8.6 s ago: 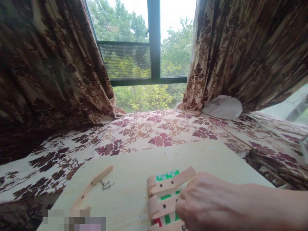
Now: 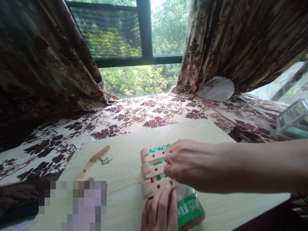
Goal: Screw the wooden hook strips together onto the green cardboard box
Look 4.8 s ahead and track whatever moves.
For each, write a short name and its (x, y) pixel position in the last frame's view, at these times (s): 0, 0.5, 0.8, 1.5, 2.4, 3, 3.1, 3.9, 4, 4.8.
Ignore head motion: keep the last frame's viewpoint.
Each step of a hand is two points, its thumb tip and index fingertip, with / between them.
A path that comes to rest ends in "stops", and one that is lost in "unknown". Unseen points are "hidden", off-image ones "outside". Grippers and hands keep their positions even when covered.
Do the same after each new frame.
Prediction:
black-handled screwdriver: (171, 179) (176, 184) (176, 181) (170, 172) (186, 176) (180, 181) (176, 186) (170, 179) (173, 177) (173, 173)
small dark screw: (171, 182) (172, 182) (171, 182) (169, 181) (174, 186) (173, 186) (172, 188) (171, 183) stops
left hand: (188, 225)/(175, 194) (184, 220)/(176, 193) (187, 221)/(179, 198) (190, 223)/(180, 201) (191, 225)/(181, 197) (196, 230)/(180, 198) outside/(180, 198) (193, 230)/(177, 197) (191, 225)/(178, 197) (189, 222)/(176, 195)
right hand: (178, 175)/(184, 180) (176, 178)/(174, 176) (173, 168)/(174, 166) (164, 167)/(161, 155) (189, 182)/(181, 177) (183, 177)/(187, 181) (184, 181)/(189, 188) (181, 177)/(185, 183) (183, 175)/(183, 183) (181, 174)/(186, 178)

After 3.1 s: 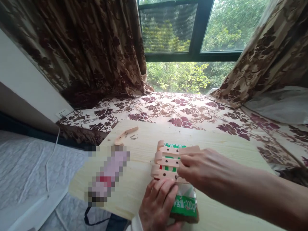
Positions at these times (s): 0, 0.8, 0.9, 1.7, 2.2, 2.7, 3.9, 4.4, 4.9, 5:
black-handled screwdriver: (179, 176) (176, 169) (179, 170) (180, 167) hidden hidden (197, 167) (204, 178) stops
left hand: (184, 219)/(179, 189) (181, 214)/(177, 187) (181, 211)/(178, 187) (180, 209)/(176, 185) (178, 207)/(176, 187) (180, 206)/(175, 186) (170, 199)/(175, 188) (167, 193)/(176, 190) (150, 181)/(147, 173) (152, 179)/(146, 168)
right hand: (187, 176)/(190, 183) (185, 173)/(187, 179) (188, 173)/(186, 178) (187, 170)/(190, 176) (182, 181)/(189, 194) (182, 175)/(187, 183) (200, 170)/(199, 171) (195, 179)/(191, 174) (198, 182)/(193, 172) (197, 182)/(193, 172)

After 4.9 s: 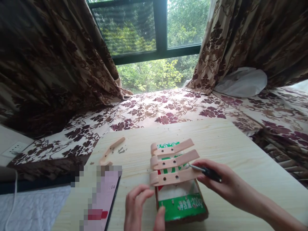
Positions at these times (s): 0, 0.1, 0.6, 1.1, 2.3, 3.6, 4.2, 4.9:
black-handled screwdriver: (205, 171) (204, 170) (204, 170) (202, 169) (188, 173) hidden (203, 160) (209, 169)
left hand: (152, 198)/(146, 189) (154, 194)/(144, 184) (163, 193)/(153, 176) (160, 185)/(154, 175) (178, 214)/(178, 198) (183, 207)/(179, 185) (120, 180)/(124, 178) (126, 147)/(123, 145)
right hand: (200, 177)/(192, 168) (199, 177)/(192, 168) (198, 176)/(190, 168) (198, 175)/(192, 168) (194, 169)/(194, 175) (181, 173)/(188, 181) (203, 165)/(201, 165) unknown

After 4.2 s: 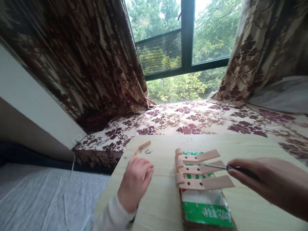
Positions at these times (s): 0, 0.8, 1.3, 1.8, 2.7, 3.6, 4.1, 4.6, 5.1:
black-handled screwdriver: (231, 169) (238, 178) (243, 184) (235, 184) hidden (211, 182) (204, 180) stops
small dark screw: hidden hidden hidden (191, 171) (196, 181) (194, 177) (188, 177) stops
left hand: (153, 169)/(154, 169) (152, 148)/(149, 146) (160, 140)/(157, 139) (184, 176)/(191, 172) (193, 178)/(197, 182) (189, 181)/(195, 177) (184, 183)/(175, 172) (177, 192)/(175, 183) (200, 207)/(191, 181)

